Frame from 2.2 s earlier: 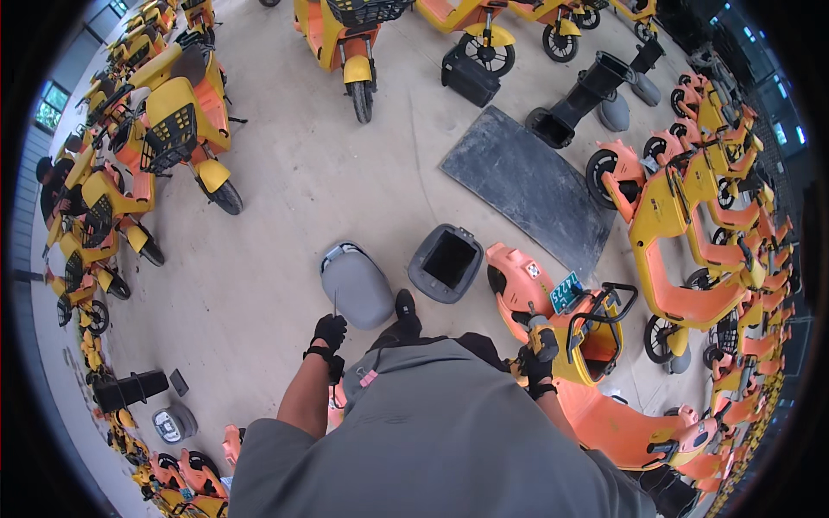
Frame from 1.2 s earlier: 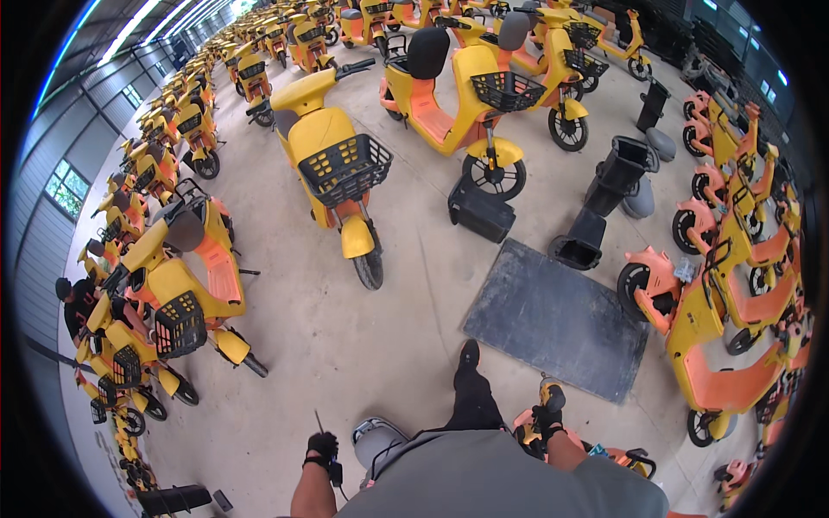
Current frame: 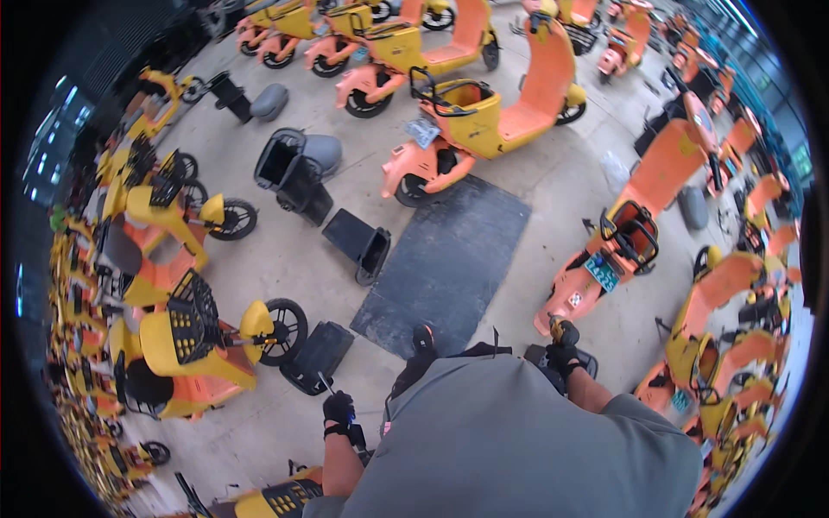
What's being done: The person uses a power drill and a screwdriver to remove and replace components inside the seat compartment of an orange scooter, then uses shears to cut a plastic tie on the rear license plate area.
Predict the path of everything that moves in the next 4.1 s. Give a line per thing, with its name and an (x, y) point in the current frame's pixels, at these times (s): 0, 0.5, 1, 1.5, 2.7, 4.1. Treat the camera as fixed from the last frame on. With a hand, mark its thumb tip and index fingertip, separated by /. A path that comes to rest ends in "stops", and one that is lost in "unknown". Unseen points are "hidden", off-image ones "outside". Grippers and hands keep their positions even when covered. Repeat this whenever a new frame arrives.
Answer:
yellow power drill: (561, 337) (615, 358) (588, 352) (567, 321) (509, 344) (468, 310)
blue-handled screwdriver: (332, 394) (338, 323) (360, 296) (421, 223) (473, 169) hidden
left hand: (343, 391)/(349, 397) (350, 332)/(346, 335) (370, 300)/(367, 309) (430, 220)/(418, 230) (474, 170)/(464, 174) (537, 189)/(531, 185)
right hand: (548, 349)/(552, 347) (606, 354)/(611, 344) (578, 351)/(594, 337) (552, 328)/(564, 321) (497, 327)/(508, 334) (468, 296)/(473, 312)

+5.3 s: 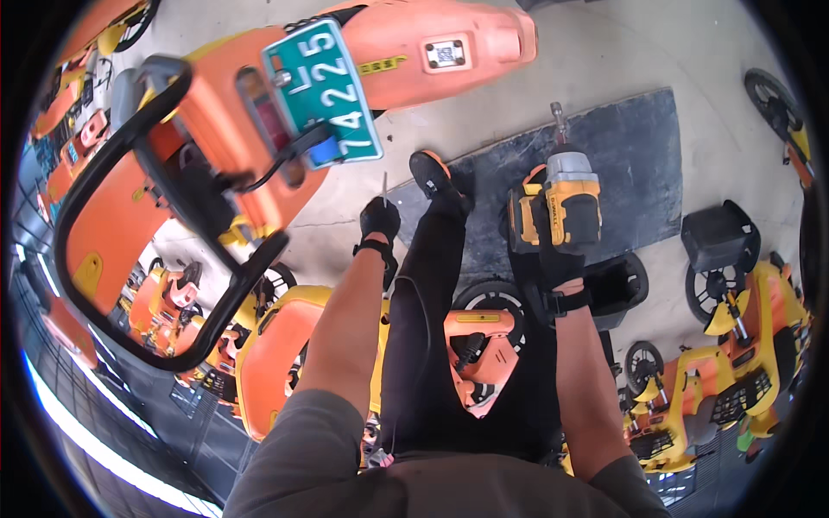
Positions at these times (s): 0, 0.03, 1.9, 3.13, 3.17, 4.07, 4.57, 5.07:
yellow power drill: (565, 207) (567, 205) (646, 299) (687, 338) (690, 340) (761, 338) (730, 322) (677, 325)
blue-handled screwdriver: (385, 197) (382, 192) (513, 171) outside outside hidden hidden hidden
left hand: (390, 205)/(386, 211) (389, 197)/(385, 203) (534, 201)/(523, 186) outside/(536, 4) (526, 2)/(522, 8) outside outside (608, 33)/(591, 25)
right hand: (536, 216)/(543, 202) (536, 216)/(544, 202) (667, 311)/(658, 296) (682, 337)/(688, 324) (683, 341)/(689, 329) (753, 329)/(756, 317) (717, 335)/(723, 323) (664, 324)/(675, 317)

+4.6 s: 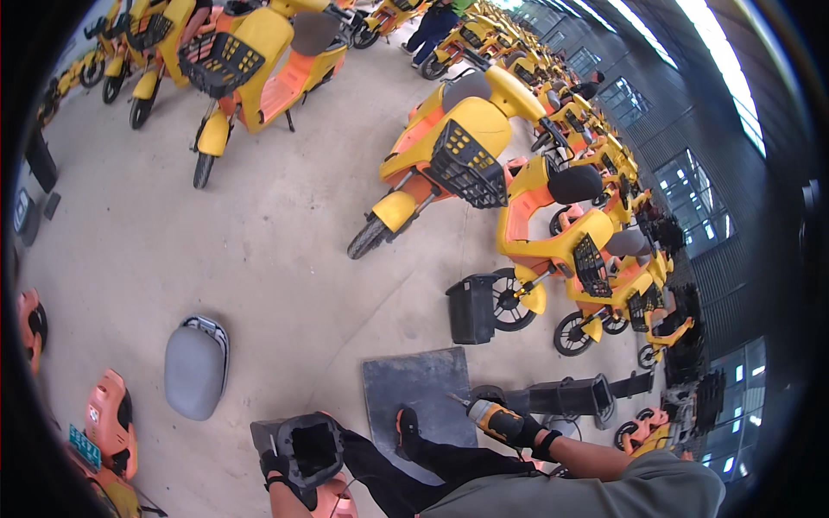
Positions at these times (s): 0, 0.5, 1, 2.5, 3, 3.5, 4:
yellow power drill: (494, 418) (506, 410) (515, 414) (509, 425) (517, 437) (500, 476) (473, 506)
dark gray seat compartment bin: (307, 449) (310, 453) (327, 459) (337, 439) (330, 410) (355, 359) (402, 344)
left hand: (281, 459)/(275, 459) (344, 477)/(337, 475) (336, 472)/(337, 473) (322, 421)/(326, 430) (329, 392)/(329, 401) (316, 374)/(311, 381) (359, 349)/(357, 348)
right hand: (495, 435)/(492, 424) (500, 426)/(501, 410) (503, 427)/(507, 419) (505, 431)/(505, 421) (516, 437)/(512, 436) (488, 479)/(493, 478) (465, 501)/(461, 506)

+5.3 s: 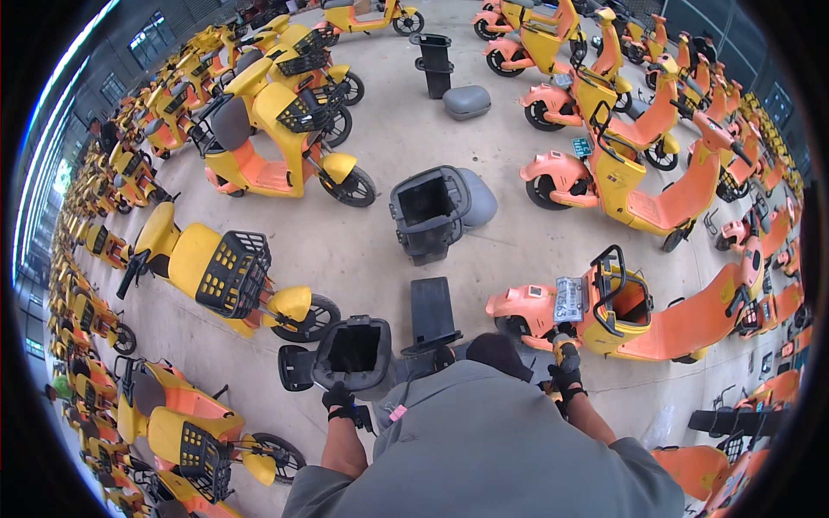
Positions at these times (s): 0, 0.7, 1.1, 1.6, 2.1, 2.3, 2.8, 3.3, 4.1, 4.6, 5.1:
yellow power drill: (563, 354) (561, 286) (554, 245) (568, 217) (584, 237) (588, 226) (574, 170) (557, 140) (529, 100) (498, 68) (478, 60)
blue-handled screwdriver: hidden hidden (334, 370) (303, 165) (395, 66) (411, 76) (416, 114) (404, 154) (411, 144) (387, 84) (371, 39)
dark gray seat compartment bin: (354, 355) (355, 351) (335, 311) (351, 132) (442, 66) (452, 73) (444, 103) (416, 138) (410, 131) (384, 70) (373, 30)
left hand: (340, 379)/(339, 382) (347, 380)/(346, 380) (321, 339)/(313, 339) (291, 141)/(295, 145) (401, 58)/(401, 62) (417, 68)/(414, 71) (422, 107)/(418, 107) (404, 144)/(400, 149) (401, 134)/(402, 140) (380, 77)/(381, 80) (364, 32)/(364, 33)
right hand: (549, 369)/(559, 356) (550, 297)/(557, 284) (544, 256)/(549, 260) (562, 224)/(566, 227) (571, 233)/(578, 233) (575, 222)/(581, 223) (566, 179)/(571, 166) (553, 146)/(555, 150) (521, 103)/(524, 104) (492, 74)/(495, 74) (471, 62)/(473, 64)

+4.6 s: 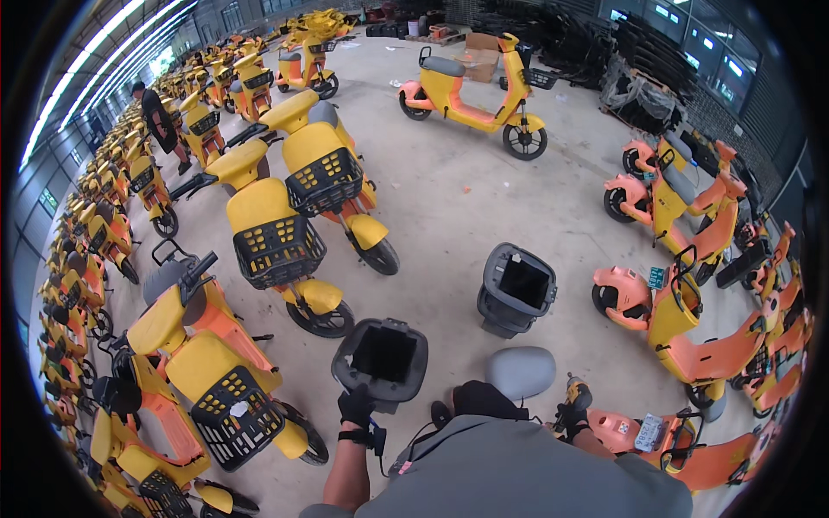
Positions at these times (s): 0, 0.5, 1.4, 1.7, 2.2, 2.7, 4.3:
yellow power drill: (574, 398) (561, 357) hidden hidden (536, 257) (547, 190) (502, 121)
blue-handled screwdriver: (361, 414) (379, 295) (414, 178) (416, 165) (402, 168) hidden hidden
dark gray seat compartment bin: (381, 361) (401, 256) (436, 160) (437, 144) (418, 142) (400, 147) (405, 97)
left hand: (362, 386)/(363, 388) (379, 256)/(380, 258) (424, 155)/(425, 158) (424, 148)/(425, 151) (405, 150)/(404, 153) (385, 171)/(383, 176) (395, 113)/(395, 117)
right hand: (557, 406)/(562, 404) (547, 357)/(549, 359) (522, 285)/(525, 287) (523, 270)/(527, 273) (525, 250)/(530, 252) (535, 193)/(539, 195) (496, 124)/(499, 125)

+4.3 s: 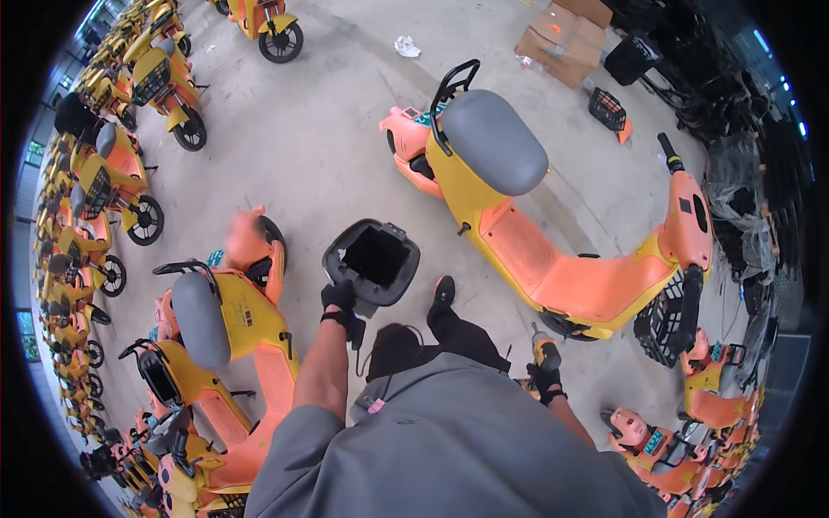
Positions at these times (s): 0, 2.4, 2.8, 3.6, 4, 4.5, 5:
yellow power drill: (544, 359) (435, 237) (463, 241) (450, 212) (399, 209) (377, 238) (372, 250)
blue-handled screwdriver: hidden (355, 303) (334, 303) (323, 315) (325, 337) (373, 422) (379, 428)
dark gray seat compartment bin: (372, 260) (365, 236) stops
left hand: (348, 283)/(347, 287) (352, 278)/(353, 284) (337, 291)/(340, 293) (320, 296)/(328, 297) (315, 321)/(323, 321) (358, 409)/(375, 407) (368, 414)/(384, 416)
right hand: (529, 367)/(535, 362) (426, 248)/(429, 243) (452, 251)/(456, 242) (439, 227)/(451, 218) (401, 225)/(401, 212) (375, 241)/(363, 230) (370, 262)/(357, 243)

